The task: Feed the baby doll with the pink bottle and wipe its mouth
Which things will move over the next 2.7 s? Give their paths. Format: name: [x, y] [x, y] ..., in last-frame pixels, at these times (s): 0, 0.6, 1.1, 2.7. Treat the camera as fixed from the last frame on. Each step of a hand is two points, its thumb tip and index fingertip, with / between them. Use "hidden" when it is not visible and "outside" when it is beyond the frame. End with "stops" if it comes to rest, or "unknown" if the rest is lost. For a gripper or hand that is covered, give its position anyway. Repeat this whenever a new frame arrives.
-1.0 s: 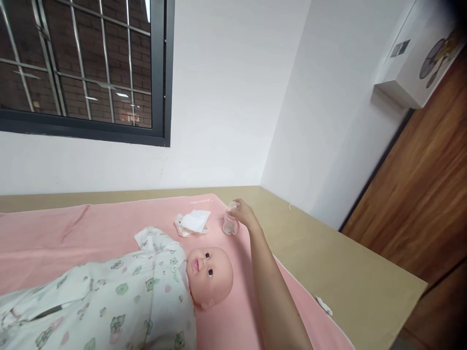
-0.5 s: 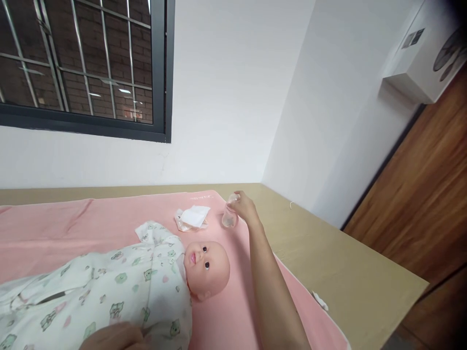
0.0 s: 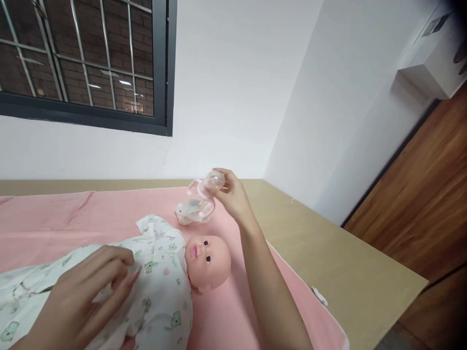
pink baby bottle: [200, 197] [118, 254] [118, 256] hidden
clear bottle cap: [215, 180] [149, 225] [154, 227] [221, 213]
left hand: [128, 268]/[127, 271] [131, 258]/[128, 226] [130, 262]/[130, 223] unknown
right hand: [206, 188]/[212, 172] [119, 252]/[138, 208] [132, 250]/[138, 212] [228, 203]/[230, 201]

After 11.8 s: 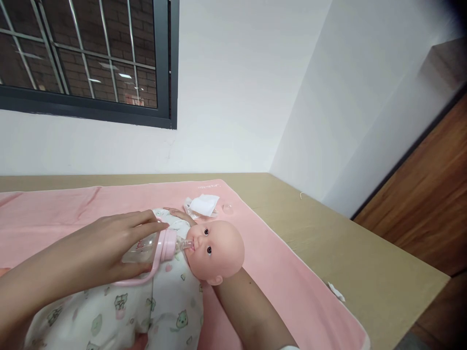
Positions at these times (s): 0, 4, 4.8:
pink baby bottle: [152, 250] [124, 211] [124, 211]
left hand: [149, 256]/[170, 229] [226, 219]/[215, 237] [231, 230]/[220, 247]

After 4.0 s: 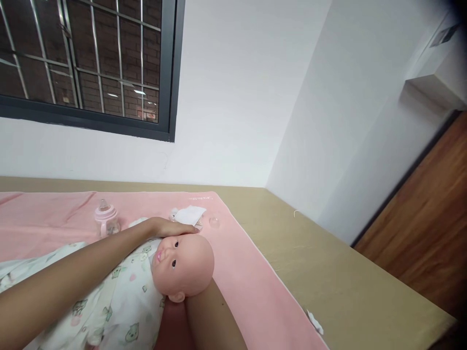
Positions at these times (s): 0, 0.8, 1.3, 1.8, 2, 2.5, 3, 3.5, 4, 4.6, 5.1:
white tissue: [190, 215] [190, 215] [191, 216] [191, 213] [194, 221] [181, 233] [184, 231] [155, 229] [146, 266] [153, 281] [150, 274]
left hand: [200, 230]/[190, 248] [206, 242]/[193, 259] [178, 222]/[184, 226] [144, 233]/[155, 223] [143, 231]/[153, 221] [142, 235]/[152, 223] [141, 238]/[152, 225] [155, 222]/[161, 199] [157, 245]/[163, 248] [166, 261]/[162, 266] [164, 251]/[165, 255]

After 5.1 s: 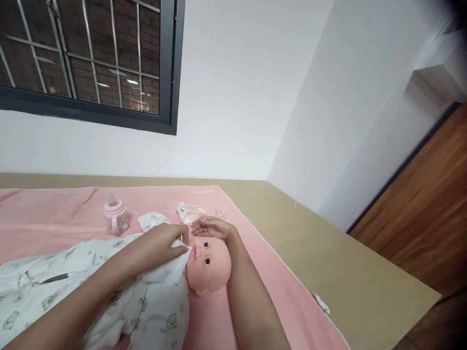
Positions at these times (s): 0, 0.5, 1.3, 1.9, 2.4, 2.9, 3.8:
white tissue: [168, 266] [179, 255] [178, 270] [183, 254] [175, 274] [173, 265] [183, 271]
left hand: [182, 244]/[183, 249] [187, 238]/[189, 242] [195, 250]/[198, 255] [190, 236]/[192, 240] [184, 258]/[187, 261] [183, 247]/[184, 251] [198, 250]/[199, 254]

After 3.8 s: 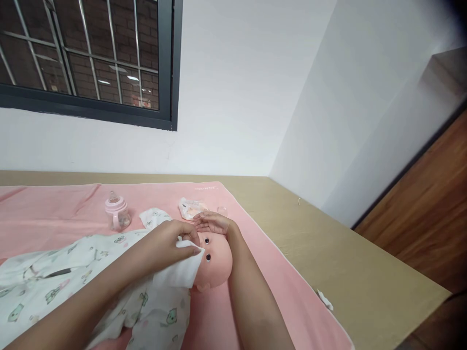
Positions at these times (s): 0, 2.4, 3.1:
white tissue: [182, 267] hidden [183, 208]
left hand: [198, 247]/[199, 250] [173, 294]/[166, 308] [170, 209]/[166, 200]
right hand: [200, 217]/[194, 219] [207, 277]/[180, 251] [190, 202]/[207, 207]

